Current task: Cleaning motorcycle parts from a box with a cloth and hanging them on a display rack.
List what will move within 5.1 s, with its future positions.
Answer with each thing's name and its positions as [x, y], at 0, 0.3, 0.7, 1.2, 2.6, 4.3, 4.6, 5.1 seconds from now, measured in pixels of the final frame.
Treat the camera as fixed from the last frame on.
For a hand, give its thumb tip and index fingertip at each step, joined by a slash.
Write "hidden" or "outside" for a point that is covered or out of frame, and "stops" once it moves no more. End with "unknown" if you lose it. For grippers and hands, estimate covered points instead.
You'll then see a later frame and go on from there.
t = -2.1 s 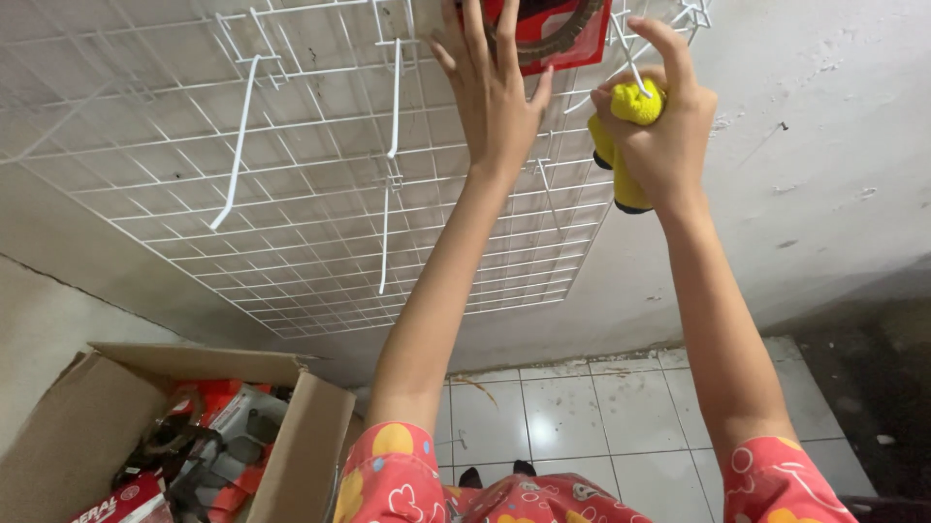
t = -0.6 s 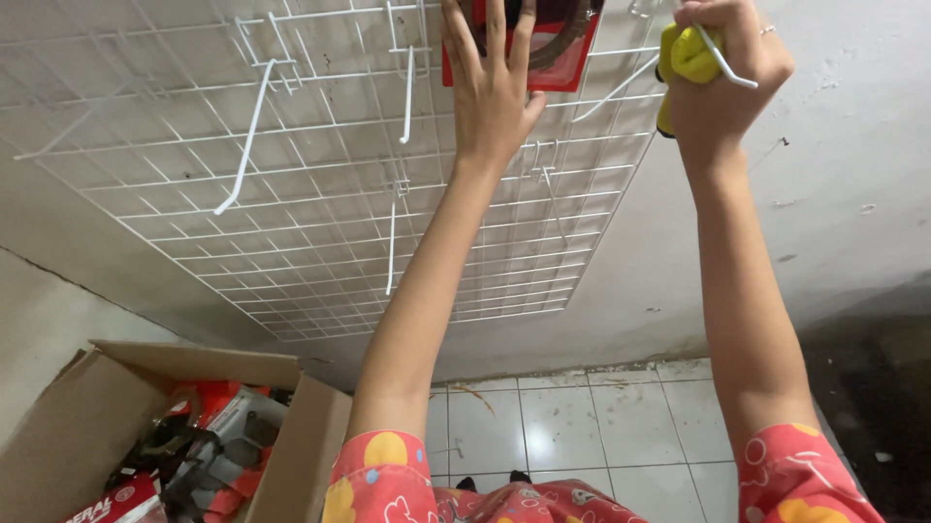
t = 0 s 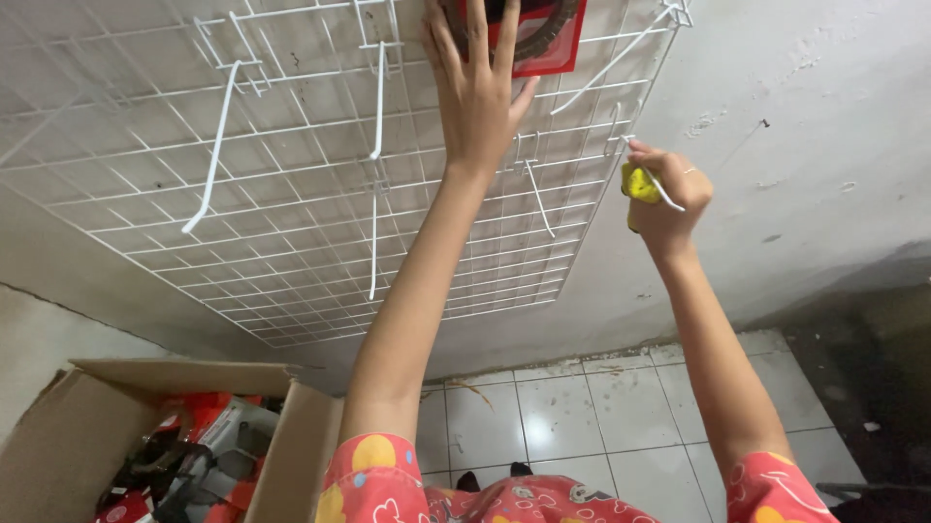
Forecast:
yellow cleaning cloth: [640, 187] [623, 179] [625, 183] [623, 197] [649, 80] [693, 65] hidden hidden
white wire display hook: [656, 185] [632, 176] [636, 183] [631, 183] [615, 176] stops
white wire display hook: [611, 65] [611, 65] [611, 65] [611, 65] [698, 25] [772, 60] [691, 73] [691, 73]
left hand: [537, 72]/outside [542, 72]/outside [531, 68]/outside [521, 75]/outside [537, 114]/[549, 45] [504, 110]/[534, 40] [498, 109]/[532, 41] [487, 107]/[529, 42]
right hand: [639, 153]/[641, 159] [624, 164]/[619, 158] [628, 167]/[623, 163] [613, 178]/[619, 154] outside [712, 2]/[709, 12] unknown

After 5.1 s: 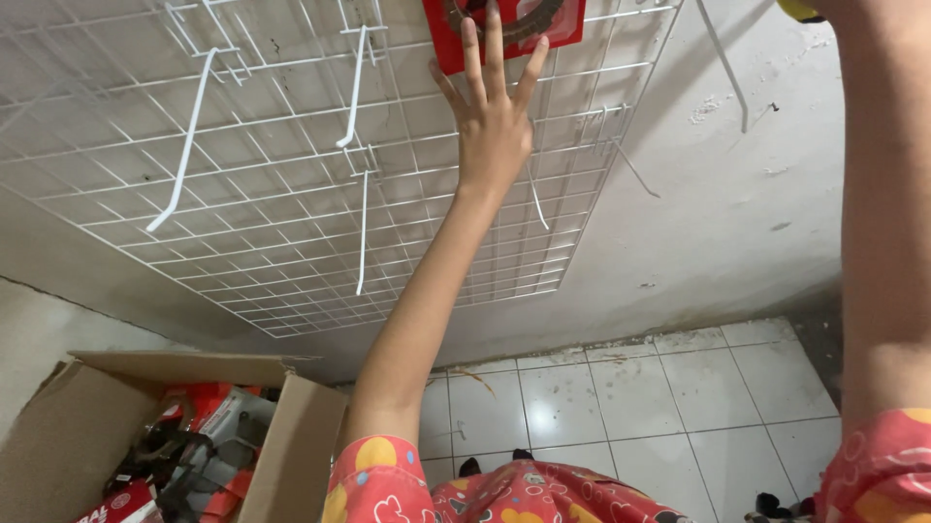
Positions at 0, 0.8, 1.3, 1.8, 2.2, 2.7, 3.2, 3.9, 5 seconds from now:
yellow cleaning cloth: hidden [666, 67] [643, 84] [639, 79] [634, 85] [631, 90] [638, 91] [654, 97] [657, 72]
white wire display hook: [723, 61] [761, 36] [786, 20] [772, 9] [710, 34] [696, 31] [701, 37] hidden hidden
left hand: [500, 102]/[545, 36] [504, 103]/[543, 38] [500, 104]/[542, 39] [502, 106]/[543, 41] [507, 103]/[548, 40] [502, 102]/[549, 38] [509, 103]/[551, 37] [525, 105]/[546, 40] [522, 126]/[531, 67]

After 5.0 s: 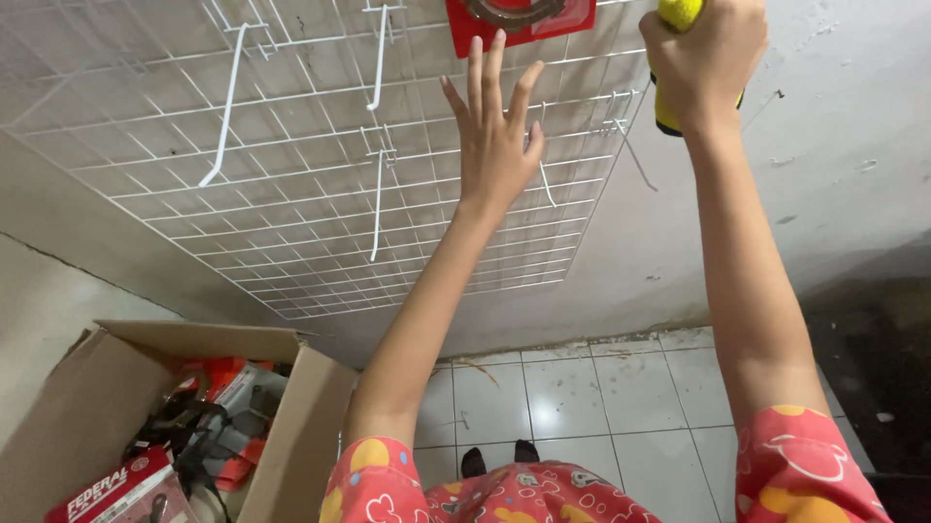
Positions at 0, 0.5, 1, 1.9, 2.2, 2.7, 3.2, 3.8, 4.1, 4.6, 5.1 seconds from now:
yellow cleaning cloth: [671, 65] [676, 81] [840, 275] [247, 503] [70, 483] [65, 403] [92, 380] [110, 360] [144, 408] [137, 434] [109, 469]
red and grey Yamaha brake pad pack: [242, 421] [242, 421] [242, 421] [242, 421] [242, 421] [242, 421] [257, 410] [70, 462] outside [93, 486] [172, 516]
red Federal brake pad pack: [128, 500] [128, 500] [128, 500] [128, 500] [128, 500] outside outside stops
left hand: [531, 122]/[539, 62] [525, 126]/[523, 68] [529, 223]/[537, 214] outside outside outside [278, 436]/[274, 426] [43, 506]/[58, 489] outside outside outside/[157, 497]
right hand: [669, 31]/[684, 13] [667, 34]/outside outside [234, 521]/[243, 476] [57, 507]/[64, 457] [53, 413]/[51, 382] [77, 389]/[82, 342] [102, 365]/[102, 325] [131, 401]/[123, 393] [126, 423]/[123, 417] [87, 468]/[93, 447]

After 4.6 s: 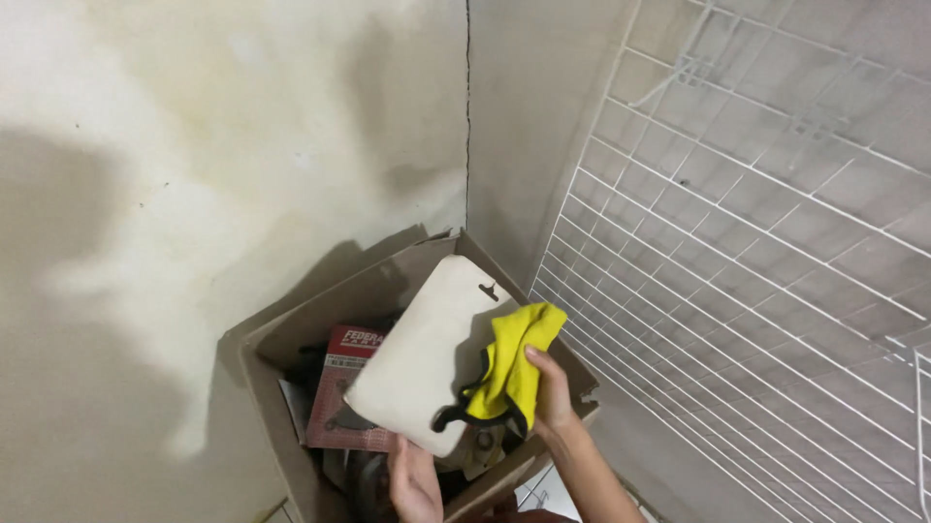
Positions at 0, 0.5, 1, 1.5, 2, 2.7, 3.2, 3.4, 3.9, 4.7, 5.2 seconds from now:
yellow cleaning cloth: [512, 363] [500, 380] [435, 432] [419, 407] [407, 410] [417, 477] [439, 442] [417, 507] [430, 502] [467, 479] [459, 496]
red and grey Yamaha brake pad pack: [432, 353] [470, 437] [441, 429] [439, 426] [442, 424] [423, 420] [424, 426] [429, 419] [426, 419] [429, 422] [435, 425]
left hand: [397, 438]/[398, 408] [405, 436]/[464, 408] [417, 438]/[440, 407] [395, 442]/[422, 400] [399, 442]/[420, 401] [395, 451]/[415, 402] [375, 449]/[412, 399] [372, 451]/[408, 400] [376, 456]/[408, 406] [378, 456]/[407, 409] [384, 448]/[412, 402]
right hand: [525, 356]/[505, 338] [500, 368]/[496, 349] [443, 467]/[434, 402] [421, 432]/[402, 403] [412, 431]/[393, 417] [419, 490]/[397, 476] [435, 469]/[422, 454] outside/[400, 512] [431, 521]/[412, 507] [464, 500]/[451, 485] [457, 507]/[442, 495]

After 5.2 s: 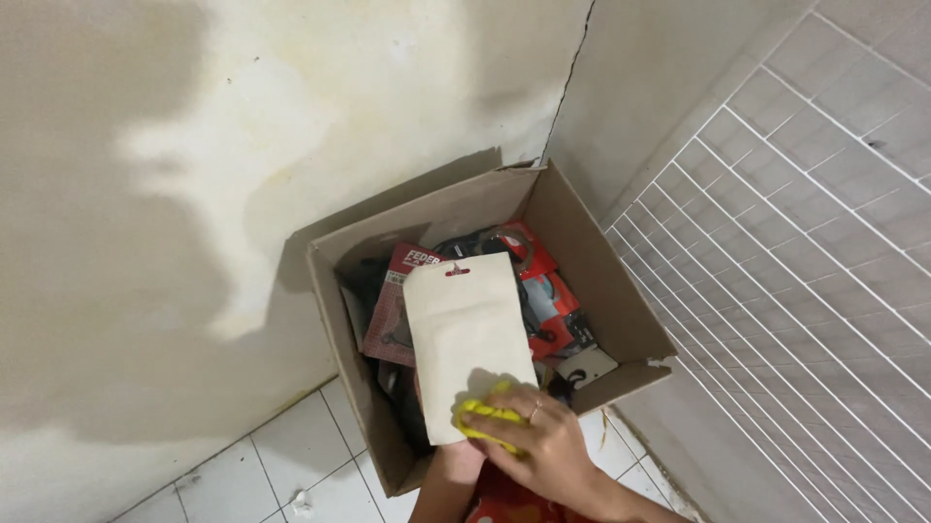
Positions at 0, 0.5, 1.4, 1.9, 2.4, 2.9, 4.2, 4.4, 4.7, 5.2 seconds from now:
yellow cleaning cloth: [489, 418] [471, 414] [426, 349] [450, 284] [431, 399] [428, 338] [467, 286] [446, 372] [411, 335] [423, 417]
red and grey Yamaha brake pad pack: [470, 346] [469, 353] [469, 347] [484, 360] [458, 353] [484, 358] [467, 368] [445, 358] [472, 363] [464, 345]
left hand: [415, 359]/[448, 318] [444, 366]/[470, 321] [425, 365]/[455, 332] [445, 354]/[478, 329] [433, 354]/[455, 322] [442, 369]/[465, 340] [412, 375]/[443, 335] [399, 383]/[428, 346] [419, 379]/[432, 342] [447, 398]/[459, 366]
right hand: [484, 428]/[472, 415] [465, 436]/[451, 419] [423, 371]/[407, 349] [437, 283]/[436, 276] [432, 415]/[416, 393] [432, 366]/[410, 351] [463, 304]/[452, 278] [444, 410]/[428, 373] [414, 364]/[394, 344] [430, 449]/[398, 424]

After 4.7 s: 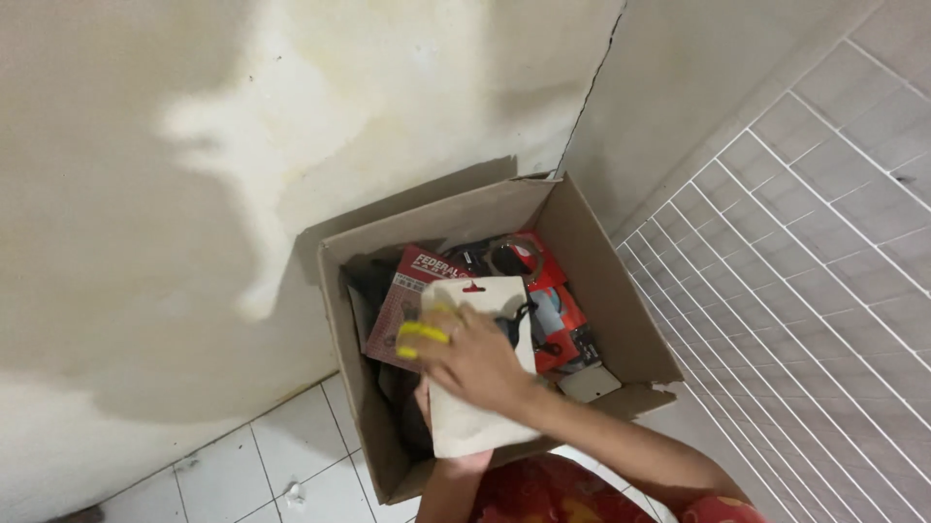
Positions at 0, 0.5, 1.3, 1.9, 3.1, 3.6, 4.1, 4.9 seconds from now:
yellow cleaning cloth: [425, 334] [433, 418] [476, 375] [561, 425] [517, 409] [529, 409] [525, 428] [457, 398]
red and grey Yamaha brake pad pack: [480, 366] [468, 347] [435, 346] [489, 338] [452, 340] [453, 342] [452, 345] [457, 331]
left hand: [426, 379]/[441, 342] [448, 400]/[462, 368] [455, 415]/[466, 385] [463, 366]/[427, 342] [427, 367]/[454, 338] [427, 368]/[459, 336] [425, 369]/[458, 340] [405, 381]/[455, 349]
right hand: [426, 364]/[407, 343] [438, 451]/[408, 425] [455, 437]/[458, 376] [586, 349]/[565, 328] [505, 418]/[503, 387] [526, 427]/[503, 392] [523, 440]/[497, 405] [458, 438]/[437, 401]

